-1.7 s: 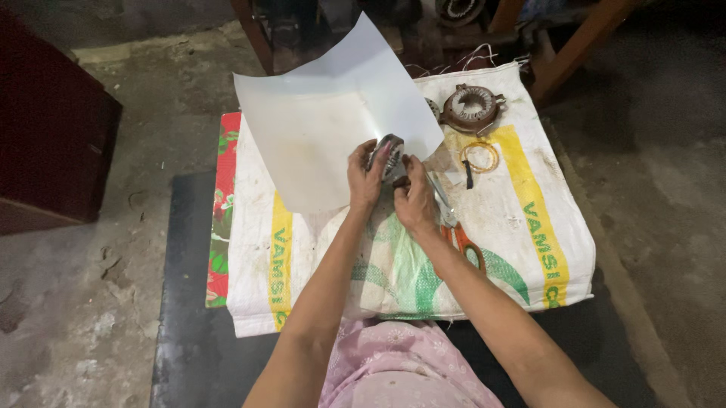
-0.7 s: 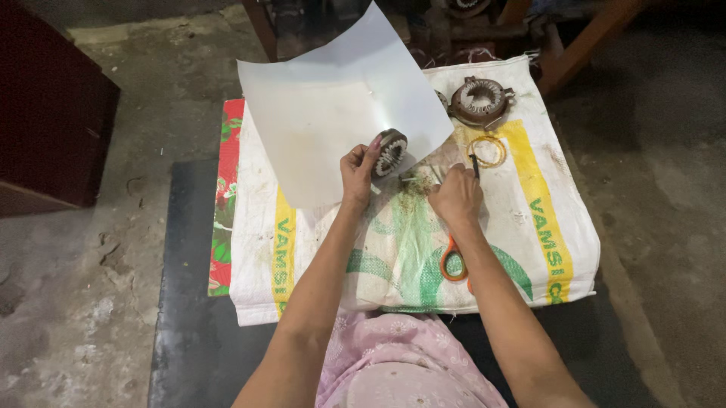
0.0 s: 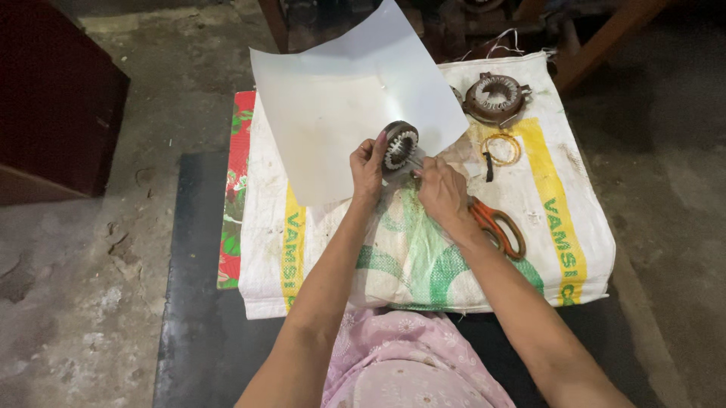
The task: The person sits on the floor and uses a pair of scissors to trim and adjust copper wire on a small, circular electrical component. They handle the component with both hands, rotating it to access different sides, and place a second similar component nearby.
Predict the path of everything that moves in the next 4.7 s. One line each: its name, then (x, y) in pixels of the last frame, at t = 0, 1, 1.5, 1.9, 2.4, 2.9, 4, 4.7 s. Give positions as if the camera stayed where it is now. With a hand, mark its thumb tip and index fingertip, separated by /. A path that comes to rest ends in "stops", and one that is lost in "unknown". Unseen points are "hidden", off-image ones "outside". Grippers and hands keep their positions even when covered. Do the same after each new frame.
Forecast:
stator ring with white slot liners: (398, 148) (400, 148) (407, 152) (405, 153) (403, 152) (398, 153) (349, 133) (353, 127)
bare brown stator ring: (456, 96) (456, 96) (456, 96) (456, 96) (456, 96) (456, 96) (456, 96) (441, 98)
translucent plastic sheet: (352, 105) (352, 105) (352, 105) (352, 105) (352, 105) (351, 106) (319, 122) (321, 118)
left hand: (381, 136)/(388, 151) (385, 138)/(390, 152) (399, 144)/(392, 161) (397, 143)/(393, 159) (398, 143)/(396, 150) (387, 145)/(387, 153) (335, 119)/(339, 134) (343, 121)/(344, 133)
right hand: (427, 169)/(426, 165) (429, 166)/(429, 168) (432, 169)/(430, 170) (429, 167)/(429, 169) (439, 176)/(448, 172) (435, 134)/(438, 142) (412, 157)/(420, 152) (426, 132)/(429, 107)

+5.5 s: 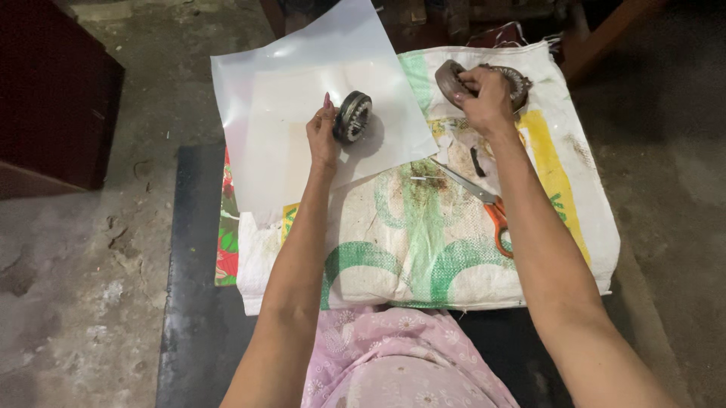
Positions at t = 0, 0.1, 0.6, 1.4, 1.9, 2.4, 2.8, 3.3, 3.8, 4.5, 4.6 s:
stator ring with white slot liners: (353, 117) (352, 116) (356, 114) (365, 106) (363, 106) (369, 108) (372, 114) (368, 118) (449, 82) (460, 86) (458, 82)
bare brown stator ring: (454, 84) (452, 85) (471, 69) (425, 158) (430, 157) (435, 159) (433, 158) (436, 157) (436, 141) (445, 127) (445, 129)
left hand: (327, 105)/(343, 110) (327, 104)/(339, 106) (332, 104)/(346, 111) (356, 94)/(356, 96) (363, 92)/(356, 92) (364, 98)/(374, 78) (357, 144)/(384, 75) (348, 141)/(389, 79) (455, 114)/(437, 23) (461, 115)/(453, 36) (460, 110)/(448, 33)
right hand: (459, 97)/(461, 76) (456, 99)/(459, 78) (487, 62)/(476, 57) (436, 151)/(433, 155) (426, 167)/(432, 151) (429, 165)/(436, 153) (428, 164)/(435, 153) (428, 163)/(435, 152) (428, 159)/(435, 148) stops

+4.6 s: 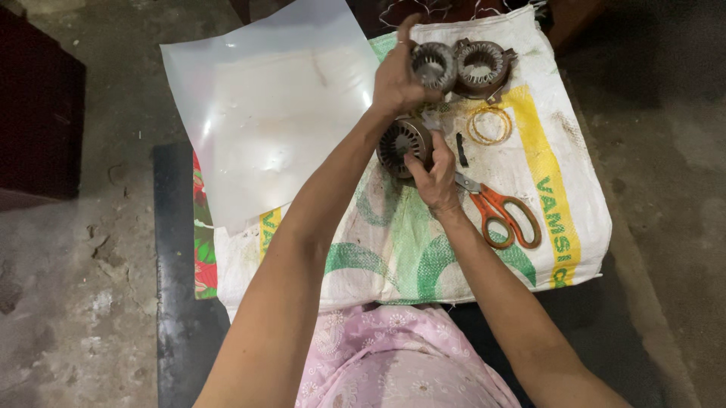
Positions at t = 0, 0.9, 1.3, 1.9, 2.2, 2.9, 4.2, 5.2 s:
stator ring with white slot liners: (432, 68) (394, 142) (407, 129) (422, 141) (420, 142) (399, 138) (432, 75) (424, 85)
bare brown stator ring: (404, 147) (415, 152) (420, 153) (415, 144) (419, 140) hidden (405, 146) (374, 161)
left hand: (437, 98)/(416, 15) (343, 133)/(425, 113) (401, 165)/(369, 80) (438, 162)/(367, 89) (438, 173)/(342, 83) (348, 135)/(410, 118) (437, 109)/(417, 14) (367, 151)/(372, 116)
right hand: (407, 155)/(413, 141) (418, 164)/(422, 155) (415, 160)/(422, 154) (413, 155)/(407, 142) (416, 155)/(413, 141) (419, 157)/(419, 144) (408, 152)/(416, 139) (448, 184)/(449, 169)

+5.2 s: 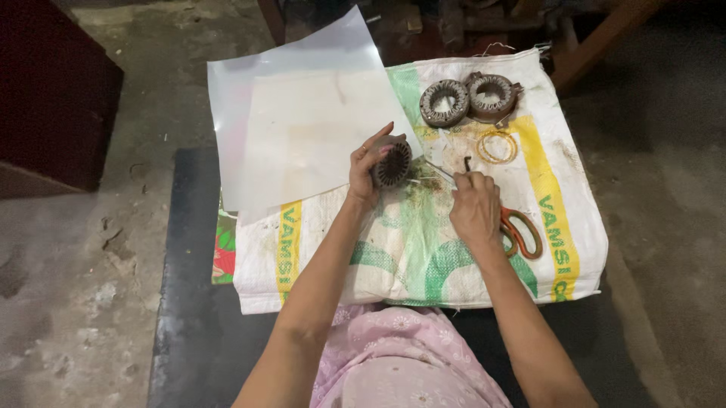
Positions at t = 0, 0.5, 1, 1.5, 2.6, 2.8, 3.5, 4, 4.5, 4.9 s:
orange-handled scissors: (493, 210) (483, 195) (445, 199) (442, 198) (443, 195) (447, 196) (453, 204) (466, 206) stops
small white insulation strip: hidden hidden (418, 134) (418, 134) (418, 134) (418, 134) hidden hidden (438, 132) (424, 164)
left hand: (386, 154)/(392, 125) (387, 145)/(387, 150) (355, 134)/(365, 162) (345, 137)/(377, 149) (353, 137)/(374, 152) (353, 136)/(374, 154) (355, 139)/(367, 162) (358, 137)/(368, 166) (383, 147)/(391, 166) (372, 143)/(381, 163)
right hand: (457, 192)/(458, 178) (475, 187)/(471, 170) (446, 192)/(439, 170) (450, 200)/(442, 171) (452, 205)/(431, 168) (453, 205)/(439, 175) (464, 207)/(453, 175) (418, 148)/(443, 152) (437, 133)/(443, 134) (425, 166)/(429, 165)

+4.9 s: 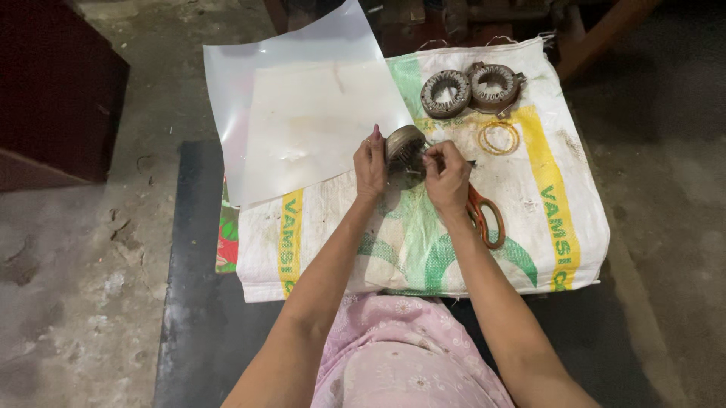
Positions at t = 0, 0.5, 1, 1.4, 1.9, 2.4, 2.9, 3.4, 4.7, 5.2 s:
small white insulation strip: (425, 151) (415, 162) (408, 182) (407, 180) (402, 182) (403, 180) (402, 181) (402, 184) (415, 163) (412, 159)
left hand: (375, 132)/(383, 153) (370, 161)/(371, 167) (396, 177)/(398, 176) (395, 177)/(396, 175) (390, 179)/(391, 177) (392, 179)/(394, 176) (392, 185)/(395, 178) (393, 182)/(394, 185) (357, 134)/(376, 131) (381, 139)/(392, 142)
right hand: (428, 155)/(431, 154) (410, 166)/(419, 165) (403, 191)/(406, 182) (403, 190)/(405, 172) (403, 190)/(401, 175) (402, 189)/(402, 175) (402, 187)/(402, 179) (396, 192)/(402, 187) (421, 168)/(422, 163) (425, 167)/(422, 162)

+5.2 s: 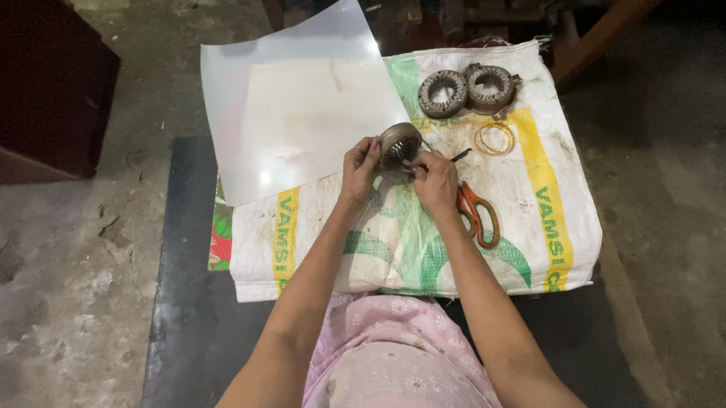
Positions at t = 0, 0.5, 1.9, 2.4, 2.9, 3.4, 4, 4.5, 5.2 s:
right hand: (421, 169)/(418, 165) (424, 167)/(422, 162) (415, 174)/(417, 169) (419, 174)/(419, 169) (417, 171)/(415, 166) (418, 173)/(420, 167) (413, 179)/(422, 165) (400, 194)/(411, 166) (400, 192)/(409, 175)

